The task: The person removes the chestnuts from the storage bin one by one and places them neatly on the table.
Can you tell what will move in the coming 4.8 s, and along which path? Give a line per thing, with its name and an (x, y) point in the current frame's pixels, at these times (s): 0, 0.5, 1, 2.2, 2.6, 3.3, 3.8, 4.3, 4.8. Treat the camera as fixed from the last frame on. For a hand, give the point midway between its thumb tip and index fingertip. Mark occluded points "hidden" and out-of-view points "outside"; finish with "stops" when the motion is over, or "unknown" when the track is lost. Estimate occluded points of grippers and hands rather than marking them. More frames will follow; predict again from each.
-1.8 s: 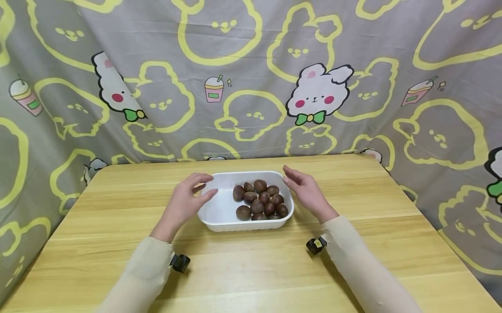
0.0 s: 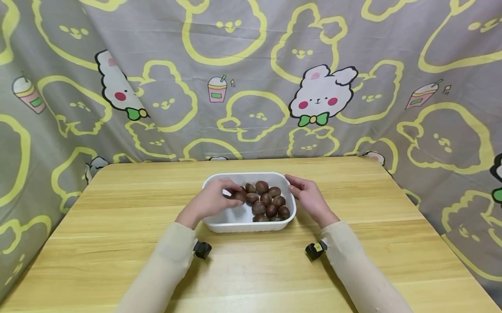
brown chestnut: (238, 197) (205, 181) (186, 186) (188, 192) stops
left hand: (242, 199) (207, 180) (186, 184) (188, 183) (214, 179) (262, 207) (260, 206) (263, 209) (261, 210)

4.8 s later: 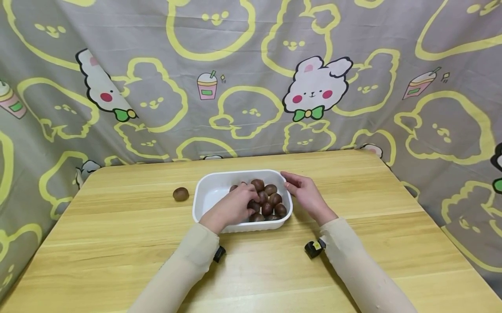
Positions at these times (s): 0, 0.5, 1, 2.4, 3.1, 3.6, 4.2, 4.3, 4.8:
brown chestnut: (254, 207) (253, 207) (248, 205) (160, 195) stops
left hand: (256, 210) (255, 211) (253, 206) (159, 191) (157, 194) (150, 181) (218, 187) (232, 194) (258, 215)

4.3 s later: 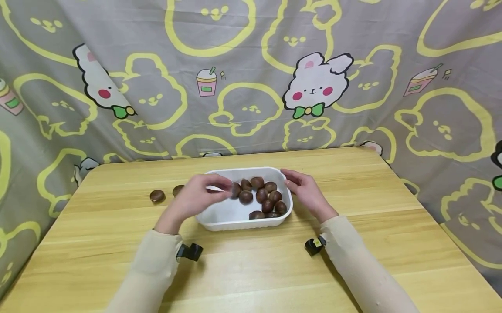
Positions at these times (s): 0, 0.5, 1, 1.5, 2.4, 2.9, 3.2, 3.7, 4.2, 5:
brown chestnut: (256, 216) (256, 216) (259, 215) (256, 214) (231, 191) (188, 186) (164, 188) (140, 192) (141, 203) (141, 206)
left hand: (232, 192) (259, 213) (259, 217) (257, 218) (230, 193) (189, 185) (164, 185) (139, 189) (139, 200) (138, 198)

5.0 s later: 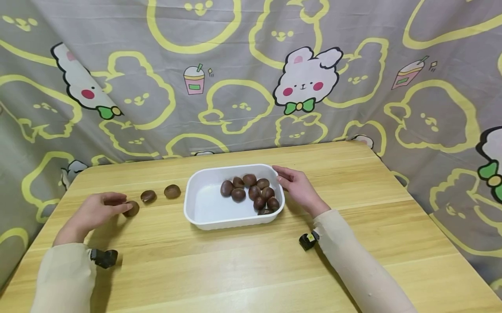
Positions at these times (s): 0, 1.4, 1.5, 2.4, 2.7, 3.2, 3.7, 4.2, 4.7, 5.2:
brown chestnut: (260, 203) (260, 203) (260, 203) (260, 202) (259, 202) (256, 199) (242, 189) (212, 180) (183, 184) (149, 188)
left hand: (127, 200) (254, 195) (259, 197) (263, 202) (264, 202) (260, 199) (247, 191) (212, 181) (183, 183) (146, 186)

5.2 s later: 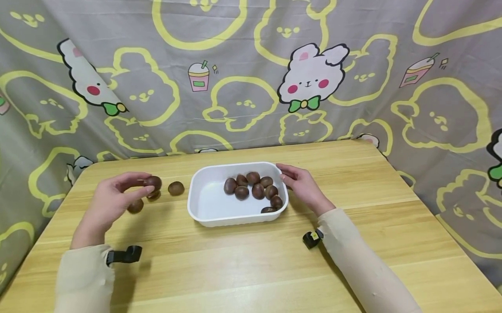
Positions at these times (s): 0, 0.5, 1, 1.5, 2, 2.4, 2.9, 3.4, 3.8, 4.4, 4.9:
brown chestnut: (153, 184) (126, 191) (111, 202) (114, 212) stops
left hand: (150, 183) (121, 190) (108, 199) (111, 208) (110, 209) (105, 201) (135, 179) (208, 183) (256, 194) (269, 207) (269, 212)

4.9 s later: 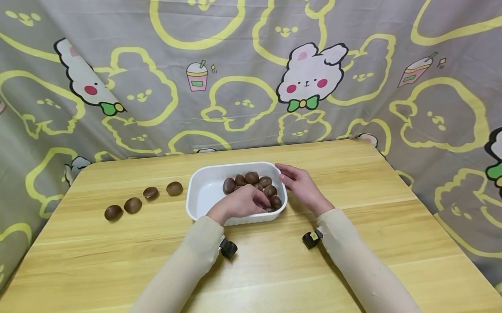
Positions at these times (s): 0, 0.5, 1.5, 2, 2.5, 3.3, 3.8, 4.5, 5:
brown chestnut: (267, 210) (267, 208) (239, 197) (217, 194) (197, 197) (146, 206) (113, 221) (96, 235) (97, 234)
left hand: (268, 212) (266, 211) (238, 198) (218, 195) (195, 197) (142, 205) (107, 218) (90, 235) (92, 233)

